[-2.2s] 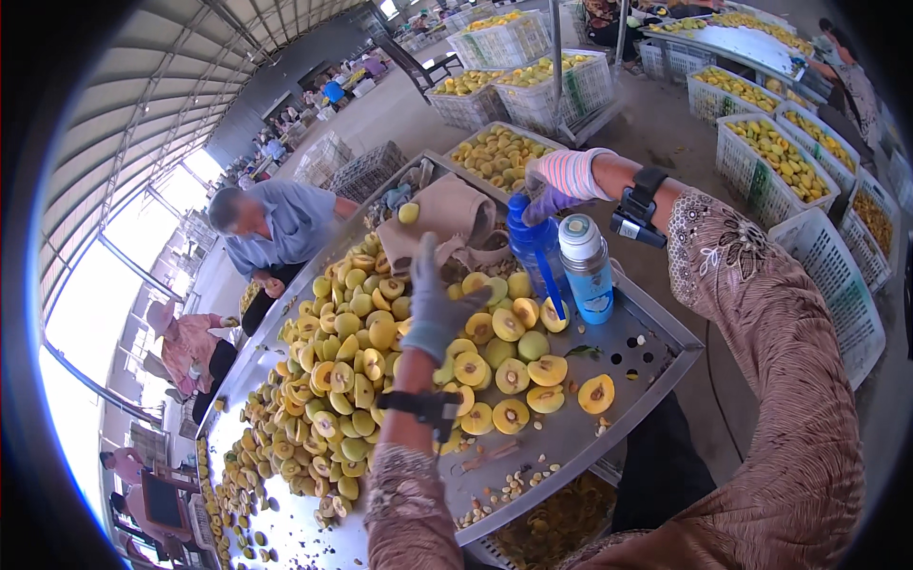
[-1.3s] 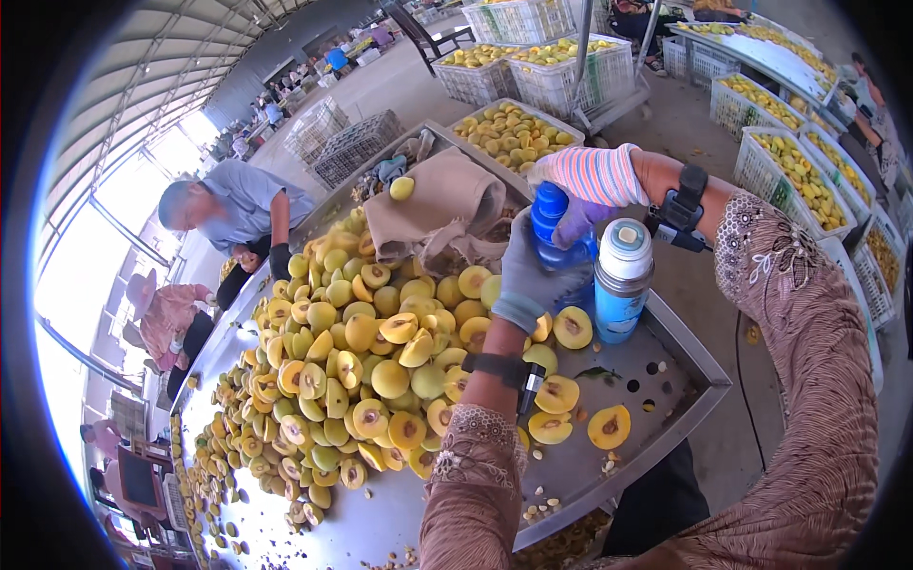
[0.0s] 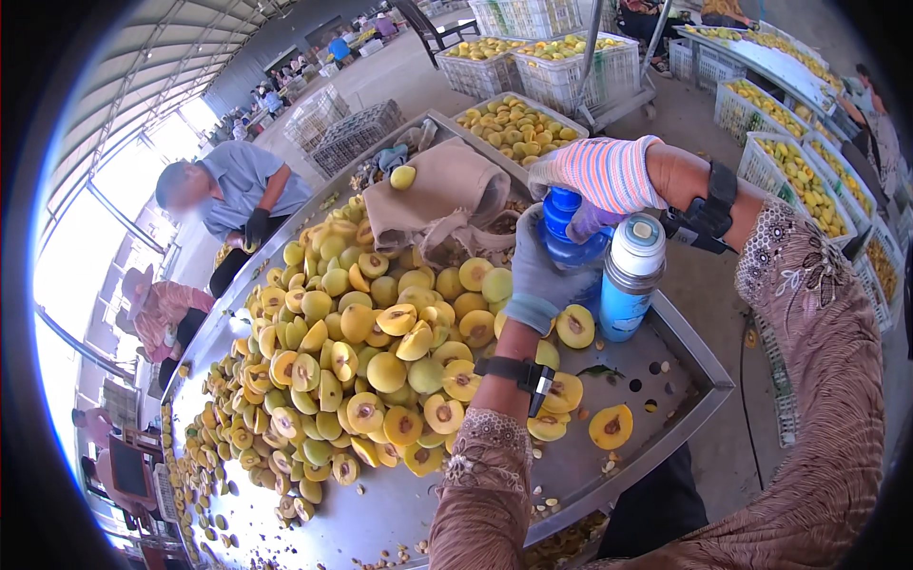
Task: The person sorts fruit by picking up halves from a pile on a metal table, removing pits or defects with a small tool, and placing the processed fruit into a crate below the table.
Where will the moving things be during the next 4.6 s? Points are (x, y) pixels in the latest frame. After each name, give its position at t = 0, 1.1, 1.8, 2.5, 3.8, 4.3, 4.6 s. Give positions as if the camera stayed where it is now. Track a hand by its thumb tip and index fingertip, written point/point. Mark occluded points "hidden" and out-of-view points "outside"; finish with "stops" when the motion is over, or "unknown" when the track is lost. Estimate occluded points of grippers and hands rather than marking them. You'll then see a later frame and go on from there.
translucent blue water bottle: (571, 251) (581, 249) (580, 249) (588, 244) (526, 251) (495, 318) (512, 469)
blue bottle cap: (564, 201) (572, 203) (568, 211) (571, 202) (706, 331) (636, 373) (647, 383)
left hand: (608, 258)/(546, 206) (614, 255)/(553, 205) (608, 259)/(554, 208) (607, 260)/(550, 210) (549, 258)/(487, 217) (535, 338)/(439, 276) (574, 502)/(429, 425)
right hand: (579, 235)/(548, 193) (594, 228)/(551, 208) (592, 220)/(546, 210) (577, 212)/(544, 189) (720, 356)/(702, 297) (635, 396)/(624, 352) (638, 448)/(651, 382)

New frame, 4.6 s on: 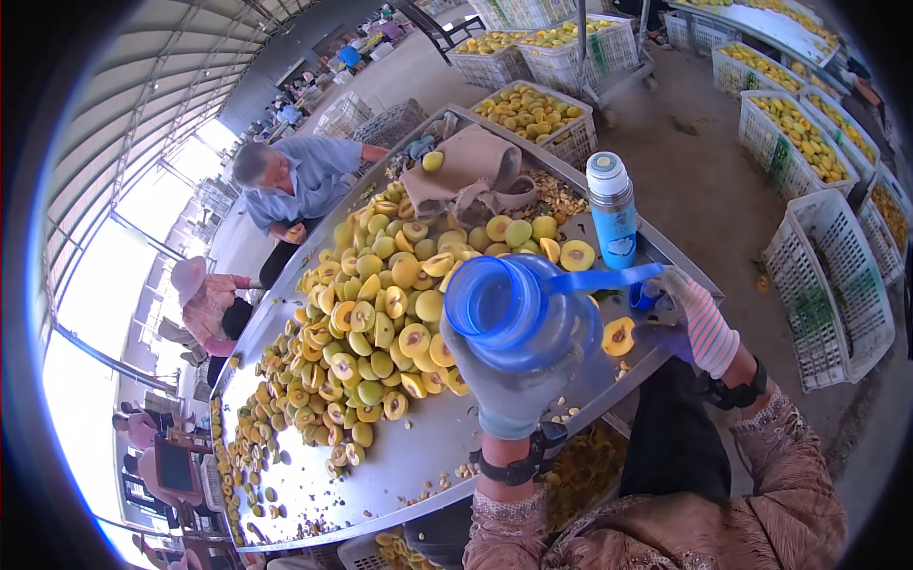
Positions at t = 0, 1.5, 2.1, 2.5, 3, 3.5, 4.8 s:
translucent blue water bottle: (525, 322) outside outside outside (503, 319) (535, 185) (568, 205)
left hand: (577, 356)/(465, 290) outside outside outside (520, 333)/(416, 289) (549, 190)/(483, 165) (581, 336)/(575, 304)
right hand: (639, 341)/(640, 283) outside/(603, 544) outside outside/(627, 535) (637, 444)/(654, 368) (650, 396)/(659, 332) (656, 365)/(662, 330)

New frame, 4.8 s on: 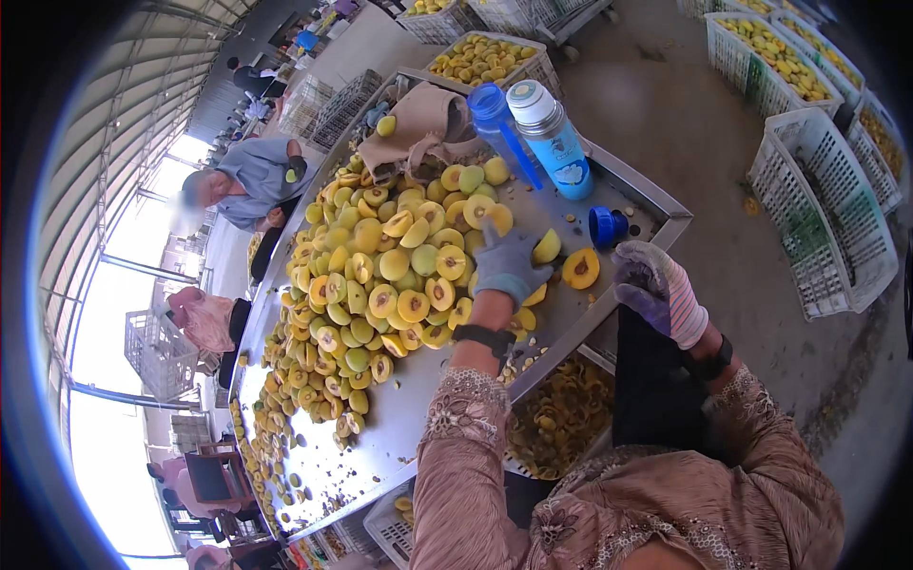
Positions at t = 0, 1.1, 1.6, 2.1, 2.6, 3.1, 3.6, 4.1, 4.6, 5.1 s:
wooden-handled pitting tool: (459, 388) (459, 388) (493, 451) (571, 414) (539, 425) (495, 492) (514, 471) (504, 479) (509, 505) (497, 520)
yellow peach half: hidden (472, 395) (472, 395) (524, 314) (470, 375) (482, 430) (503, 438) (509, 456) (498, 449) (506, 450)
left hand: (548, 270)/(538, 238) (431, 412)/(428, 399) (494, 444)/(493, 429) (520, 325)/(508, 296) (459, 377)/(455, 356) (447, 442)/(458, 408) (489, 468)/(457, 428) (497, 480)/(495, 431) (463, 460)/(486, 433) (464, 465)/(487, 439)
right hand: (620, 292)/(622, 254) (537, 395)/(523, 374) (532, 445)/(514, 417) (605, 403)/(589, 401) (572, 422)/(564, 417) (523, 462)/(533, 473) (523, 466)/(520, 441) (519, 472)/(506, 439) (529, 489)/(538, 488) (519, 499)/(543, 511)

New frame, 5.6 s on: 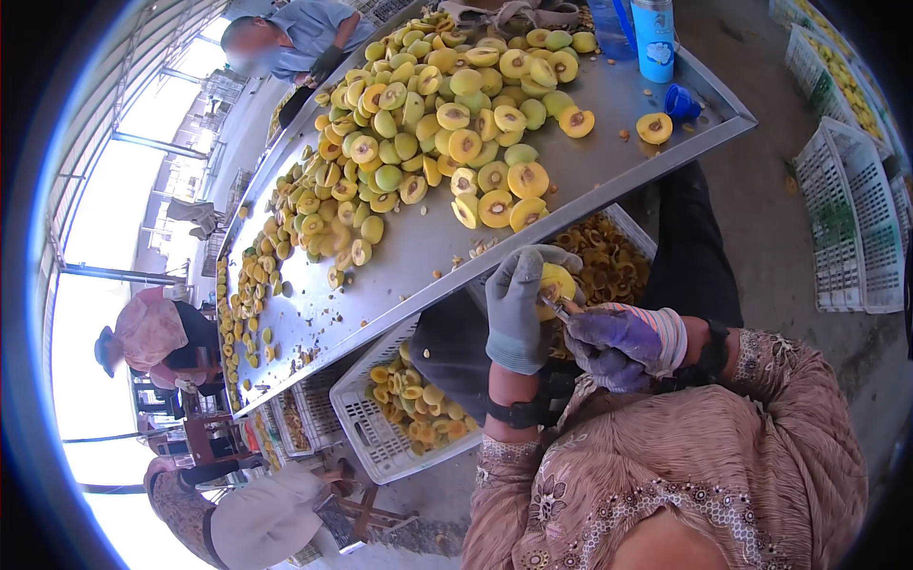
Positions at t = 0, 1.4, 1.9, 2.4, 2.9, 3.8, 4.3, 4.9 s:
wooden-handled pitting tool: (566, 309) (611, 297) (622, 286) (609, 282) (591, 276) (541, 310) (575, 245) (535, 320)
yellow peach half: (553, 288) (433, 347) hidden hidden hidden hidden hidden hidden
yellow peach half: (465, 211) (465, 211) (471, 212) (477, 212) (487, 266) (506, 294) (541, 277) (480, 314)
left hand: (533, 252)/(562, 257) (401, 335)/(410, 327) (480, 210)/(452, 177) (482, 195)/(469, 188) (456, 253)/(473, 235) (507, 278)/(488, 267) (537, 277)/(530, 246) (440, 312)/(473, 279)
right hand: (574, 321)/(595, 354) (609, 307)/(616, 315) (641, 308)/(623, 297) (637, 298)/(625, 288) (598, 297)/(597, 294) (553, 335)/(564, 343) (566, 278)/(557, 255) (547, 355)/(551, 332)

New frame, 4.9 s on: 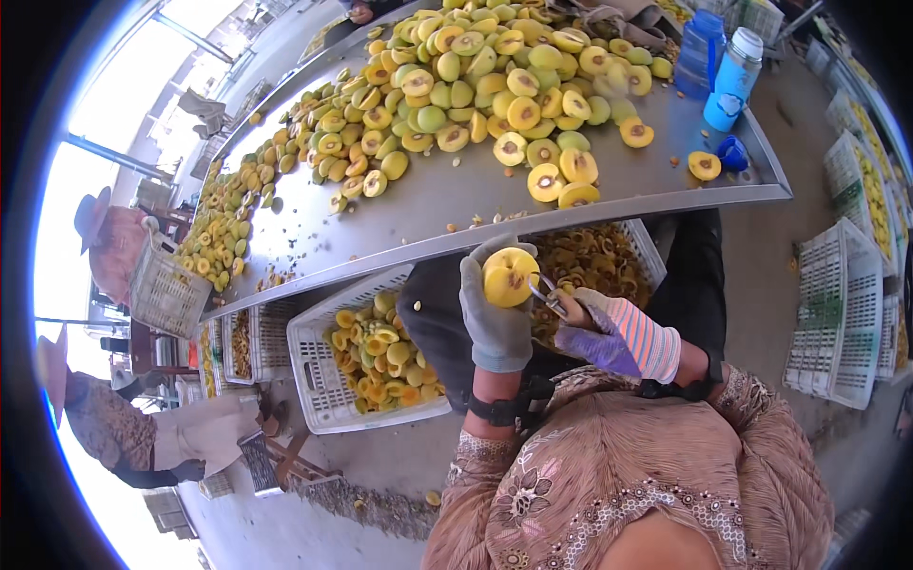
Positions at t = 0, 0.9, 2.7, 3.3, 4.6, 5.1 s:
wooden-handled pitting tool: (558, 301) (569, 323) (602, 304) (618, 258) (582, 294) (579, 296)
yellow peach half: (509, 276) (551, 291) hidden hidden hidden hidden
yellow peach half: (545, 182) (545, 182) (545, 182) (518, 189) (572, 266) (580, 268)
left hand: (469, 261)/(507, 240) (498, 260)/(551, 266) (492, 193)/(463, 166) (527, 177)/(521, 164) (566, 226)/(573, 238) (567, 238)/(594, 249)
right hand: (560, 339)/(568, 318) (571, 359)/(561, 329) (607, 328)/(606, 329) (616, 288)/(620, 294) (578, 325)/(572, 327) (585, 322)/(598, 339)

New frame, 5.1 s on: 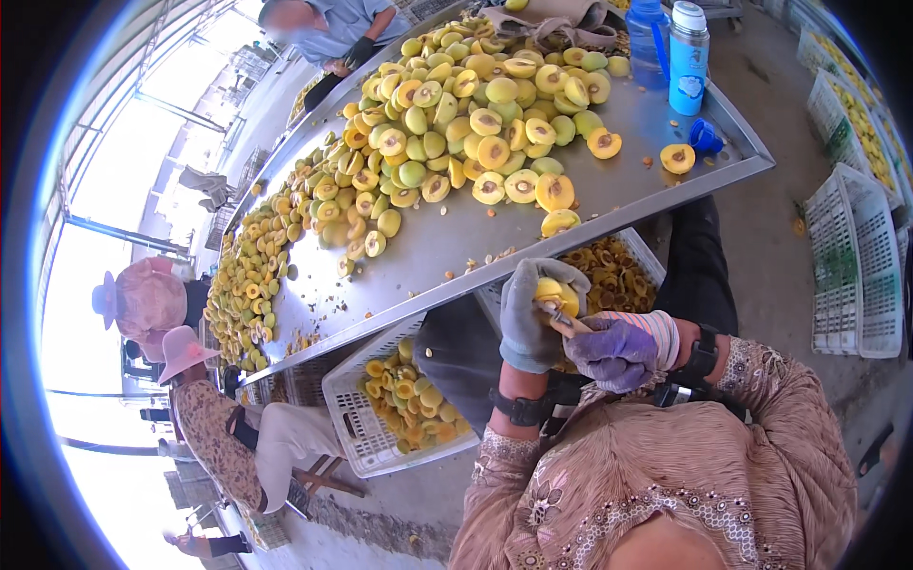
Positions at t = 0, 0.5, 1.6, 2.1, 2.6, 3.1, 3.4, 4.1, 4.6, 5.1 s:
wooden-handled pitting tool: (564, 322) (597, 319) (579, 287) (554, 292) (562, 311) (577, 311) stops
yellow peach half: (561, 224) (561, 224) (493, 250) (519, 282) (529, 294) (546, 295) (556, 289) (554, 294) (552, 298) (549, 303)
left hand: (536, 274)/(570, 275) (393, 328)/(377, 327) (462, 238)/(487, 224) (484, 265)/(516, 248) (503, 266)/(535, 262) (531, 276)/(543, 269) (545, 261)/(552, 259) (548, 263)/(549, 252) (554, 251)/(564, 253) (551, 255)/(570, 261)
right hand: (572, 345)/(589, 358) (602, 347)/(600, 338) (583, 321)/(593, 320) (555, 325)/(561, 324) (558, 340)/(553, 322) (578, 339)/(577, 338) (577, 337)/(581, 336) (572, 331)/(578, 337) (580, 328)/(589, 332) (590, 331)/(596, 333)

